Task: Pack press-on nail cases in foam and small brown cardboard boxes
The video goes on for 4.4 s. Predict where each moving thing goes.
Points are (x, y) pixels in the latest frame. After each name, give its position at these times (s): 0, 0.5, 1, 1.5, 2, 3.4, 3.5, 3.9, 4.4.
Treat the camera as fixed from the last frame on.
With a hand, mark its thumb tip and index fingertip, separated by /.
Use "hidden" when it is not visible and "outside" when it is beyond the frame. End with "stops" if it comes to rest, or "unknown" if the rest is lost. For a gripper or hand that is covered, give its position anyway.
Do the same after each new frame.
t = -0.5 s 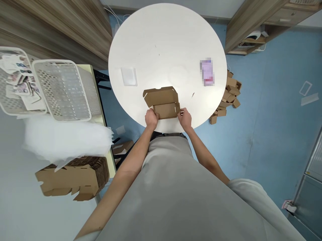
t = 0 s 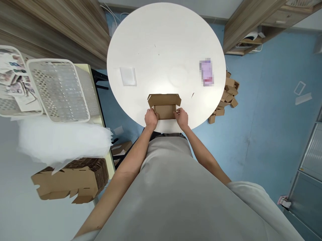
small brown cardboard box: (165, 107) (162, 103) (162, 100) stops
white foam sheet: (128, 76) (128, 76) (129, 75) (129, 81) (140, 118) (162, 118) (164, 116) (162, 113) (163, 106)
left hand: (155, 114)/(156, 112) (152, 109)/(153, 109) (132, 79)/(122, 73) (134, 89)/(125, 79) (134, 116)/(142, 115) (155, 117)/(158, 116) (157, 116)/(158, 116) (158, 113)/(158, 110) (163, 111)/(159, 106)
right hand: (175, 112)/(175, 112) (172, 110)/(172, 112) (174, 116)/(174, 120) (168, 117)/(168, 120) (141, 115)/(145, 115) (169, 115)/(166, 115) (170, 113)/(167, 115) (167, 109)/(167, 113) (161, 105)/(164, 110)

